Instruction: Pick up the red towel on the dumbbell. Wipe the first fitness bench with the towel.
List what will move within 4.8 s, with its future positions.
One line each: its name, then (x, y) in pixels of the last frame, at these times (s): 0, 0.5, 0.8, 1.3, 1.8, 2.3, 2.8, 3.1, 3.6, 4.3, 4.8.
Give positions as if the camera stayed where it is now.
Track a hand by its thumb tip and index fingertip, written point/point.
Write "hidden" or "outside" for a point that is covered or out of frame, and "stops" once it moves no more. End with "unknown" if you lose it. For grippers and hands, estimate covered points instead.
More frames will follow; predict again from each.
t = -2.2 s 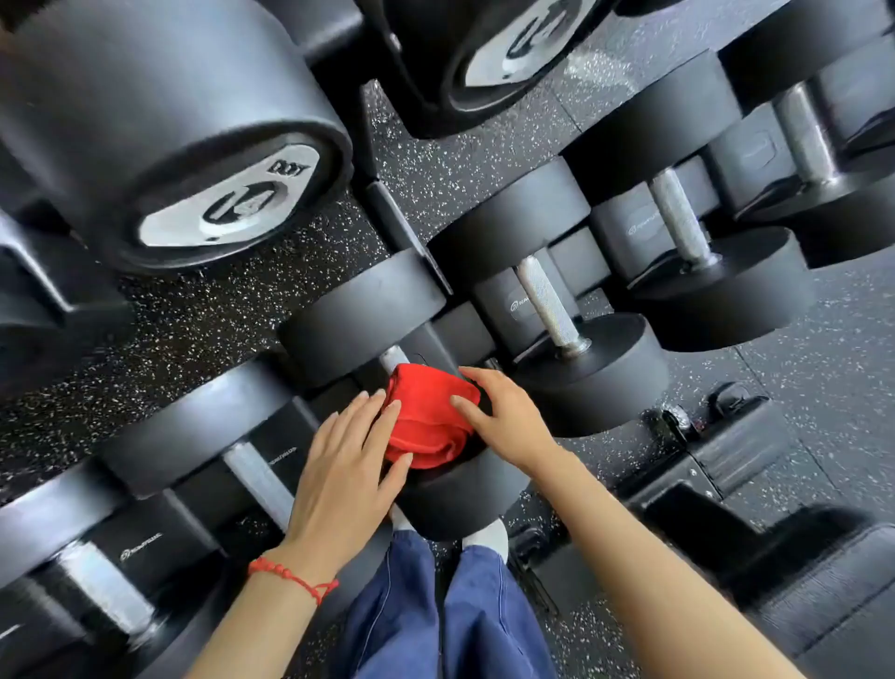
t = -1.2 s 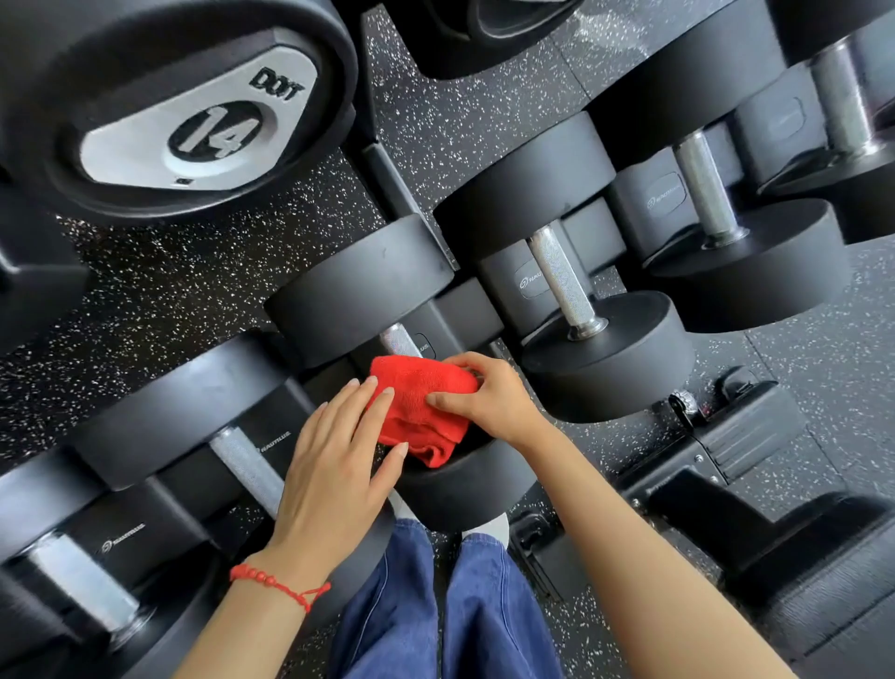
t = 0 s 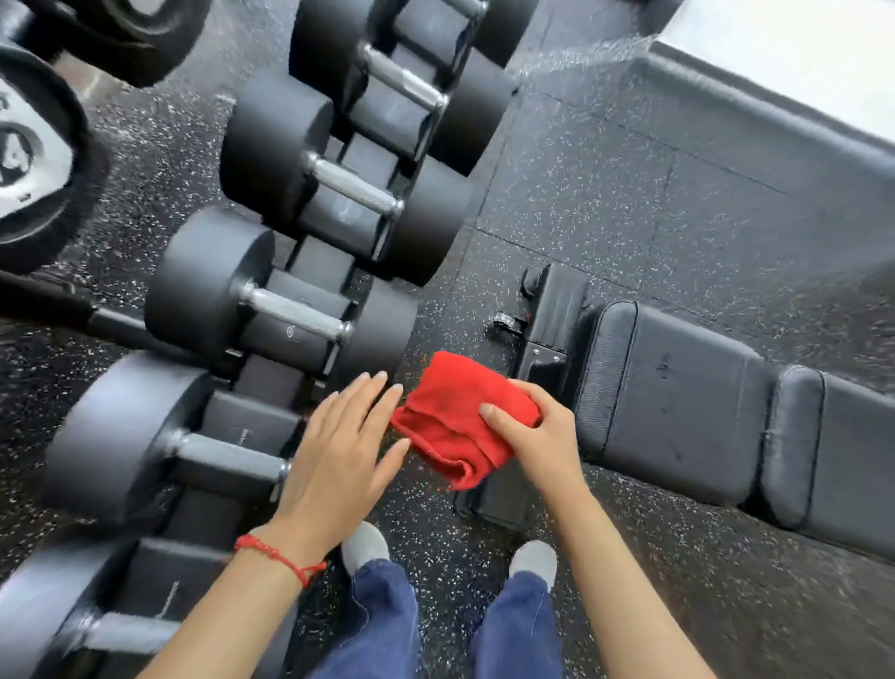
red towel: (464, 416) (671, 436) (717, 438) (696, 424) (684, 399) (689, 410) (704, 336) (705, 375) (735, 400) (746, 463) (783, 378)
left hand: (402, 436)/(388, 395) (574, 443)/(544, 407) (646, 417)/(608, 387) (635, 394)/(607, 372) (608, 390)/(598, 363) (615, 380)/(602, 348) (609, 382)/(600, 347) (612, 382)/(601, 347) (651, 391)/(651, 360) (656, 393)/(651, 358) (678, 407)/(674, 372)
right hand: (478, 410)/(492, 385) (651, 428)/(664, 407) (685, 428)/(690, 408) (676, 414)/(711, 407) (672, 392)/(691, 382) (683, 406)/(689, 407) (690, 324)/(703, 320) (690, 367)/(700, 365) (725, 388)/(732, 385) (741, 453)/(736, 449) (775, 361)/(781, 356)

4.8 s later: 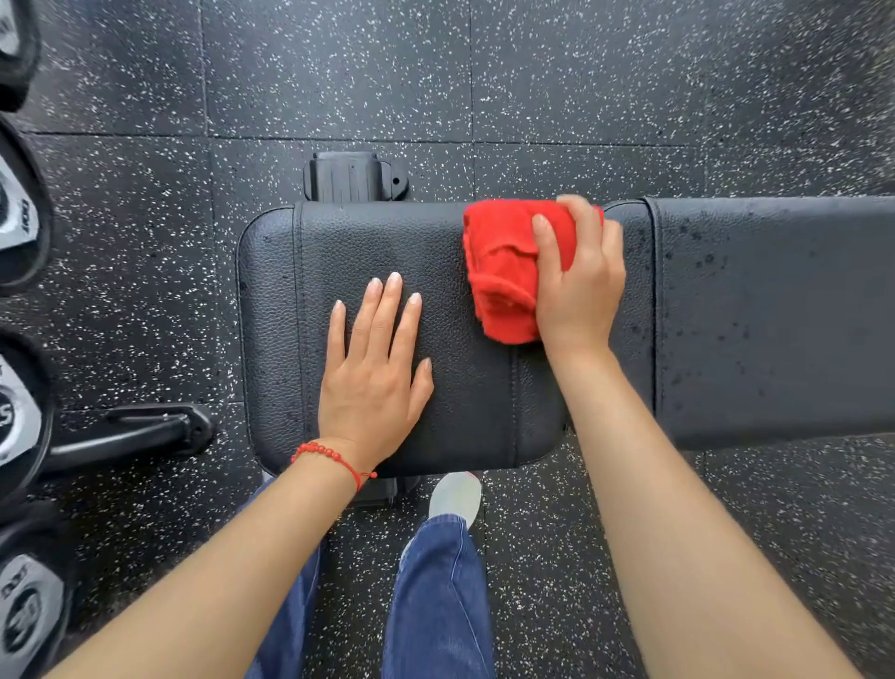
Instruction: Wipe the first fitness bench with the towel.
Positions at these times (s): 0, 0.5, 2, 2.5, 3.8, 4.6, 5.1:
red towel: (517, 266) (526, 402) (640, 426) (675, 366) (727, 293) (772, 385) (807, 298)
left hand: (420, 351)/(405, 293) (433, 358)/(413, 297) (550, 378)/(533, 322) (610, 367)/(590, 317) (658, 351)/(641, 298) (682, 348)/(662, 293) (716, 350)/(697, 300)
right hand: (541, 221)/(561, 203) (545, 366)/(553, 342) (667, 392)/(679, 370) (702, 322)/(711, 301) (761, 245)/(767, 227) (798, 338)/(790, 322) (844, 262)/(843, 244)

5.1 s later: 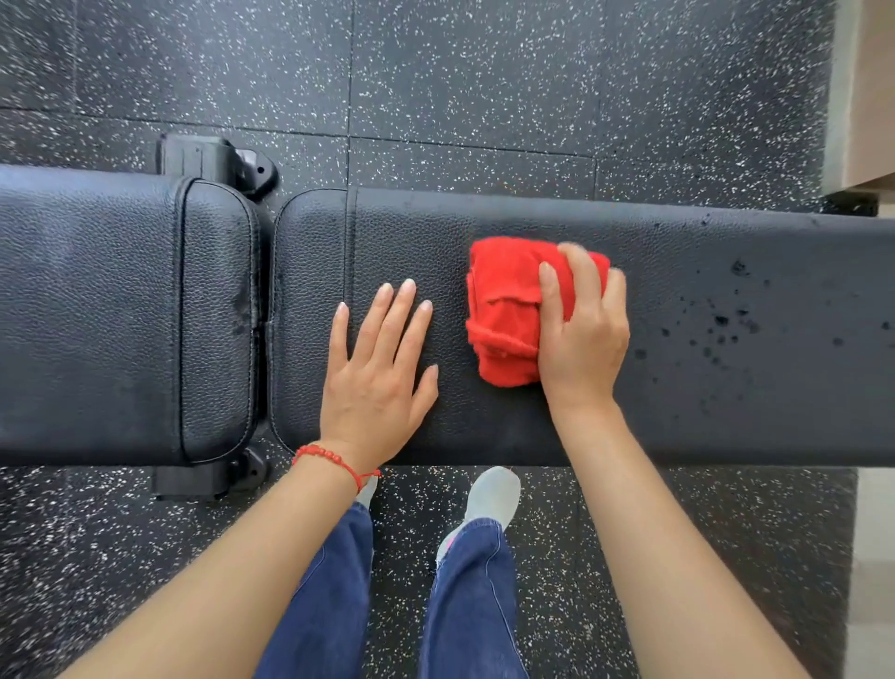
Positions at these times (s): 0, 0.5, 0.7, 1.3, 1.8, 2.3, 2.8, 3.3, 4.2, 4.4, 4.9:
red towel: (522, 305) (552, 360) (586, 277) (608, 374) (645, 355) (674, 348) (707, 406) (729, 349) (778, 396) (794, 297) (835, 419)
left hand: (428, 356)/(417, 300) (448, 348)/(434, 293) (496, 339)/(483, 282) (497, 336)/(483, 279) (549, 338)/(539, 288) (580, 342)/(571, 290) (597, 338)/(578, 291) (638, 351)/(621, 299) (690, 350)/(676, 299) (693, 351)/(677, 299) (709, 347)/(703, 294)
right hand: (544, 267)/(562, 248) (575, 309)/(583, 294) (615, 228)/(627, 212) (632, 324)/(636, 308) (677, 312)/(684, 297) (707, 297)/(709, 285) (742, 365)/(734, 350) (766, 301)/(762, 288) (807, 349)/(798, 332) (840, 246)/(837, 232) (878, 379)/(855, 365)

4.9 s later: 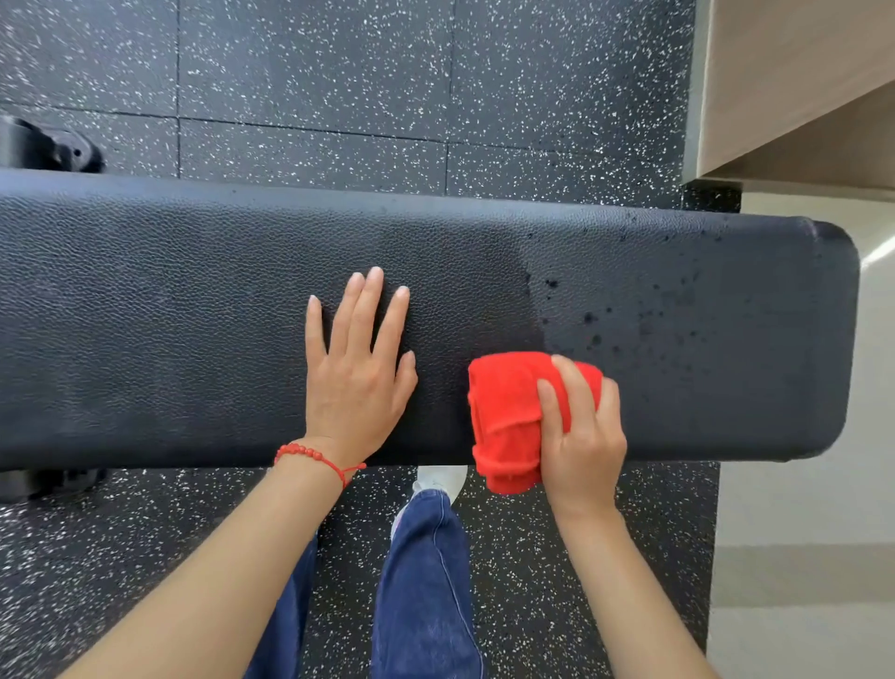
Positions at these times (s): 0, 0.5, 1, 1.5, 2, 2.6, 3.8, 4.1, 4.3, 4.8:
red towel: (522, 416) (546, 302) (563, 358) (589, 361) (624, 334) (654, 333) (745, 265) (757, 380) (766, 414) (779, 300)
left hand: (400, 341)/(392, 285) (444, 333)/(435, 276) (443, 333)/(433, 279) (513, 326)/(504, 274) (514, 325)/(505, 271) (563, 335)/(549, 280) (620, 326)/(603, 273) stops
right hand: (549, 374)/(557, 359) (573, 251)/(584, 241) (588, 318)/(598, 302) (615, 313)/(620, 299) (653, 292)/(657, 277) (685, 287)/(686, 274) (785, 222)/(793, 206) (790, 344)/(792, 330) (802, 370)/(791, 360) (817, 253)/(821, 240)

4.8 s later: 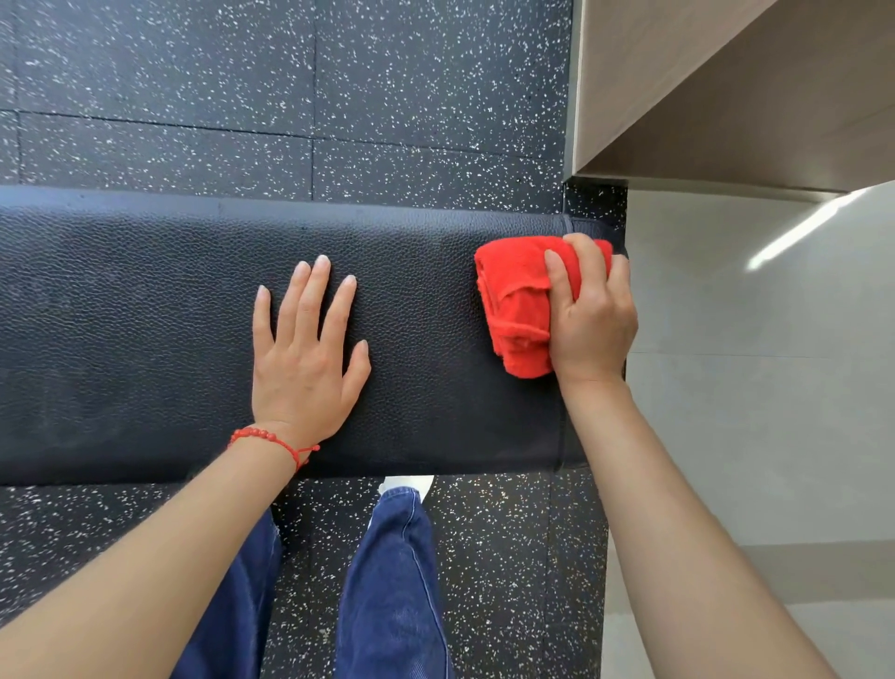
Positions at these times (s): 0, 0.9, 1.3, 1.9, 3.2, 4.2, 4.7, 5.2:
red towel: (529, 301) (502, 422) (474, 474) (559, 506) (486, 515) (401, 513) (413, 508) (340, 510)
left hand: (361, 331)/(342, 274) (329, 416)/(315, 360) (312, 450)/(314, 389) (462, 441)/(473, 381) (450, 428)/(486, 382) (422, 431)/(464, 386) (376, 437)/(418, 392) (340, 420)/(387, 388)
right hand: (551, 252)/(568, 238) (527, 387)/(545, 371) (521, 454)/(543, 439) (621, 508)/(631, 491) (514, 517)/(538, 537) (436, 505)/(459, 521) (454, 510)/(472, 521) (384, 512)/(405, 528)

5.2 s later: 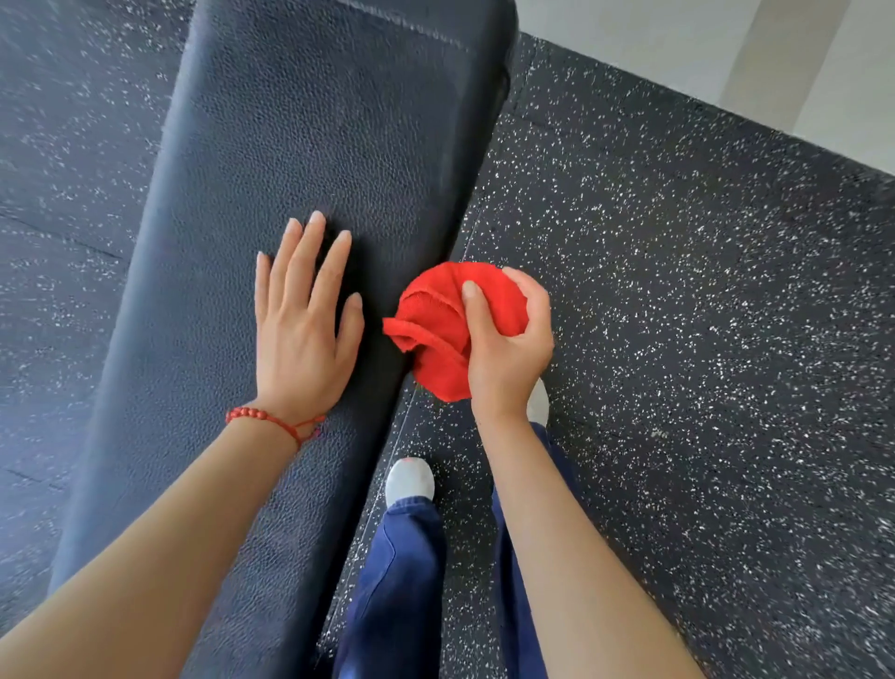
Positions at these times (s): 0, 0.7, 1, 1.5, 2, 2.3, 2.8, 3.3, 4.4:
red towel: (454, 328) (419, 409) (407, 447) (379, 527) (359, 583) (338, 639) outside outside outside
left hand: (350, 290)/(339, 234) (309, 400)/(289, 337) (302, 410)/(287, 349) (282, 550)/(259, 493) (247, 610)/(223, 553) outside/(207, 640) outside/(204, 653) outside outside
right hand: (472, 283)/(500, 269) (438, 375)/(464, 362) (421, 416)/(447, 402) (393, 495)/(417, 478) (372, 554)/(397, 533) (349, 613)/(374, 594) outside/(346, 666) outside outside

